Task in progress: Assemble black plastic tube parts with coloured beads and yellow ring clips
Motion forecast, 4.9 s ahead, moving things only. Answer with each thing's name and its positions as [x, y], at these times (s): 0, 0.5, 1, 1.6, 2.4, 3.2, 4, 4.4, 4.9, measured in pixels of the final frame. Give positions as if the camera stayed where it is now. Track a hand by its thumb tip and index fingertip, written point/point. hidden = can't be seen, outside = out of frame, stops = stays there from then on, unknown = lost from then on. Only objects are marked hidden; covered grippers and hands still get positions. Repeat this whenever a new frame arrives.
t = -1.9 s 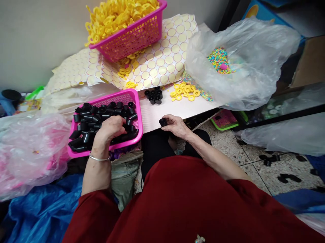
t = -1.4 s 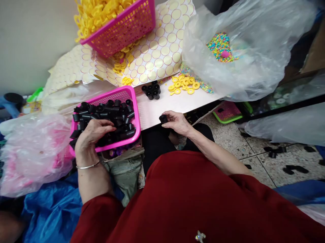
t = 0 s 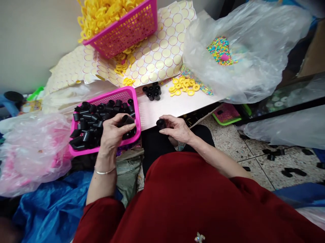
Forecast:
short black plastic tube: [161, 124] [168, 128] [169, 129] [169, 129] [169, 114] [157, 102] stops
black plastic elbow tube: [126, 121] [155, 128] [157, 126] [158, 128] hidden hidden hidden hidden hidden
short black plastic tube: hidden hidden hidden hidden hidden hidden [163, 124] [179, 122] [181, 130]
black plastic elbow tube: hidden hidden hidden hidden hidden hidden [150, 126] [155, 127] [166, 123]
left hand: [136, 125]/[132, 119] [160, 124]/[159, 122] [165, 128]/[162, 123] [163, 124]/[163, 122] [155, 126]/[152, 121] [127, 122]/[128, 119] [153, 127]/[152, 117] [157, 114]/[160, 116] [171, 119]/[168, 115]
right hand: [160, 132]/[158, 120] [166, 135]/[161, 120] [168, 134]/[163, 125] [168, 133]/[163, 125] [166, 118]/[163, 110] [160, 114]/[161, 107] [151, 131]/[149, 117] [172, 128]/[174, 119] [172, 134]/[171, 125]

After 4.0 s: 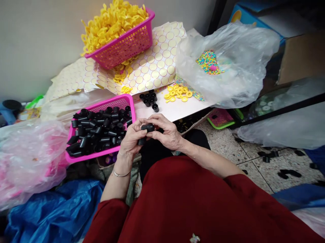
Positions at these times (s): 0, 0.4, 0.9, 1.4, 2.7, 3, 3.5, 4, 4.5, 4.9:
short black plastic tube: [157, 128] [172, 126] [174, 133] [185, 129] [157, 105] stops
black plastic elbow tube: [146, 130] [151, 131] [161, 128] [170, 131] hidden hidden hidden hidden hidden hidden
short black plastic tube: hidden hidden hidden hidden hidden hidden hidden [124, 120] [148, 119] [152, 124]
left hand: [148, 131]/[148, 122] [153, 119]/[156, 121] [166, 123]/[163, 120] [179, 137]/[172, 128] [119, 122]/[122, 119] [119, 128]/[124, 123] [127, 127]/[125, 122] [128, 123]/[125, 118] [114, 123]/[115, 120] [116, 123]/[116, 122]
right hand: [147, 135]/[145, 122] [166, 131]/[168, 123] [167, 138]/[166, 129] [180, 134]/[179, 125] [158, 109]/[157, 107] [159, 110]/[158, 103] [155, 120]/[155, 118] [126, 126]/[121, 119] [147, 124]/[147, 116] [151, 130]/[150, 120]

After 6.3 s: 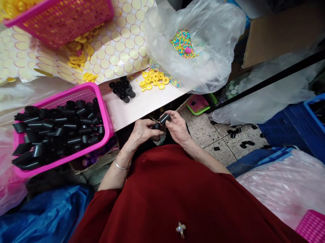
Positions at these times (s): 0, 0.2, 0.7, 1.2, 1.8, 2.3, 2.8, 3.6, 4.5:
short black plastic tube: [165, 118] [162, 120] [152, 113] [127, 95] [125, 93] stops
black plastic tube piece: [155, 126] [155, 126] [147, 116] [119, 107] [113, 103] stops
short black plastic tube: hidden hidden hidden hidden hidden hidden [72, 119] [130, 125] [129, 122]
black plastic tube piece: hidden hidden hidden hidden hidden hidden hidden [79, 117] [112, 116]
left hand: [164, 131]/[159, 128] [162, 131]/[158, 129] [154, 117]/[149, 110] [123, 105]/[121, 106] [129, 111]/[118, 105] [60, 113]/[59, 115] [75, 121]/[73, 117] [89, 120]/[84, 117] [114, 114]/[109, 110]
right hand: [165, 121]/[166, 113] [162, 123]/[163, 114] [151, 114]/[154, 113] [127, 102]/[128, 93] [127, 101]/[129, 92] [131, 117]/[132, 112] [118, 126]/[114, 117] [129, 131]/[125, 123] [125, 127]/[123, 121]

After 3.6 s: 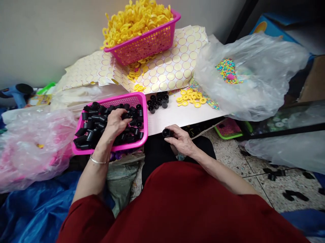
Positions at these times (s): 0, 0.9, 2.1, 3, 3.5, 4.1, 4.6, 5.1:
short black plastic tube: [167, 133] [171, 130] [168, 112] [173, 110] [165, 113] [162, 105] hidden hidden
black plastic tube piece: [127, 116] [161, 122] hidden hidden hidden hidden hidden hidden
short black plastic tube: hidden hidden hidden [166, 111] [160, 119] [154, 109] stops
left hand: [132, 120]/[130, 117] [165, 122]/[158, 117] [140, 121]/[137, 121] [176, 118]/[166, 107] [163, 118]/[161, 119] [161, 112]/[153, 109] [134, 109]/[134, 109] [137, 109]/[137, 104]
right hand: [165, 138]/[163, 130] [166, 134]/[166, 129] [164, 115]/[164, 108] [177, 106]/[177, 107] [166, 116]/[168, 106] [161, 108]/[164, 99] [173, 123]/[175, 119] [172, 127]/[172, 125]

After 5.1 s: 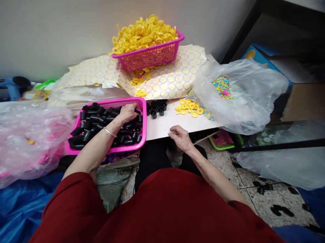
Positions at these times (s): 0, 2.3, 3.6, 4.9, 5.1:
short black plastic tube: hidden hidden [180, 135] [188, 138] [186, 138]
black plastic tube piece: hidden hidden hidden [109, 137] [98, 133]
left hand: [137, 113]/[137, 109] [320, 147]/outside [168, 129]/[168, 124] [120, 141]/[113, 138] [110, 131]/[105, 131]

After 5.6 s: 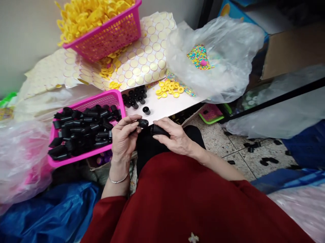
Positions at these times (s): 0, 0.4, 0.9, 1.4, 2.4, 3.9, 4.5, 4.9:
short black plastic tube: [157, 130] [163, 126] [165, 126] [166, 122] [156, 106] stops
black plastic tube piece: [143, 124] [151, 125] [155, 129] [155, 123] [149, 131] [157, 124] [176, 130] [175, 131]
short black plastic tube: hidden hidden hidden hidden [155, 124] [167, 120] [188, 126] [185, 129]
left hand: [138, 123]/[137, 119] [154, 124]/[151, 118] [162, 132]/[162, 122] [164, 124]/[161, 118] [156, 131]/[151, 122] [171, 126]/[156, 115] [183, 136]/[179, 126] [182, 135]/[183, 126]
right hand: [155, 136]/[149, 125] [163, 131]/[157, 121] [162, 130]/[158, 123] [161, 125]/[161, 121] [151, 128]/[152, 121] [171, 118]/[168, 117] [187, 130]/[185, 121] [182, 132]/[178, 124]

